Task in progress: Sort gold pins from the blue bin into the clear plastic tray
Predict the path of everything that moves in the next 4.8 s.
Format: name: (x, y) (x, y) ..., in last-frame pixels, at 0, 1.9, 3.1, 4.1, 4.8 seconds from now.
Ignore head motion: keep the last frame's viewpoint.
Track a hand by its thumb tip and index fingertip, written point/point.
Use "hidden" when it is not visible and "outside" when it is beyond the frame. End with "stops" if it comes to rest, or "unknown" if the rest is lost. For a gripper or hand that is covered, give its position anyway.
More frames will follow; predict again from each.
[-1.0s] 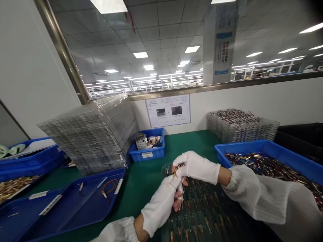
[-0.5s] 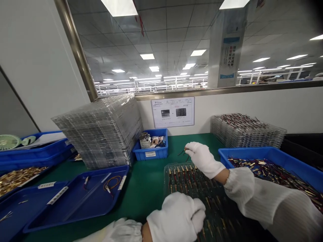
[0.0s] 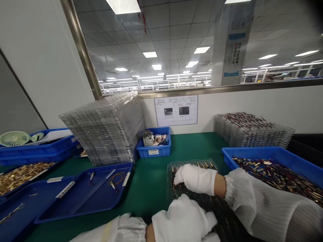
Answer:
large blue bin of gold pins: (275, 173) outside outside stops
left hand: (218, 239)/(212, 223) (228, 220)/(221, 215) unknown
right hand: (182, 183)/(176, 189) outside outside/(309, 169) outside/(307, 181) outside

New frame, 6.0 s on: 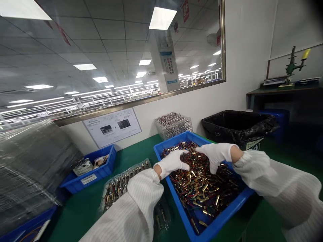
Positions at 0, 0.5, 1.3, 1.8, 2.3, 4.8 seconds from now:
large bundle of wired gold pins: hidden hidden (184, 151) (183, 151) (183, 153) (182, 141)
left hand: (188, 169)/(189, 153) (188, 157)/(186, 151) (184, 157)/(185, 151) (185, 153)/(183, 146) (192, 166)/(190, 144) (180, 131)/(182, 124)
right hand: (214, 169)/(197, 153) (197, 152)/(187, 149) (191, 154)/(188, 154) (186, 160)/(184, 157) (183, 152)/(180, 151) unknown

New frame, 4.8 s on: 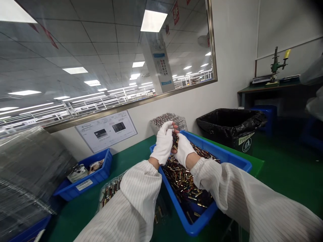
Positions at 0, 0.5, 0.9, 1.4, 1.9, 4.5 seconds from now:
large bundle of wired gold pins: (175, 140) (172, 140) (171, 143) (162, 144) (160, 146) (168, 143)
left hand: (172, 130)/(174, 123) (154, 112)/(155, 113) (170, 134)/(171, 134) (159, 132)/(162, 132) (157, 133)/(161, 130) (154, 119)/(159, 121)

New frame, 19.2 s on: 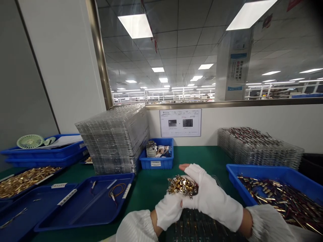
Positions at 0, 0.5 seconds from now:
right hand: (183, 205)/(180, 168) (181, 207)/(181, 185)

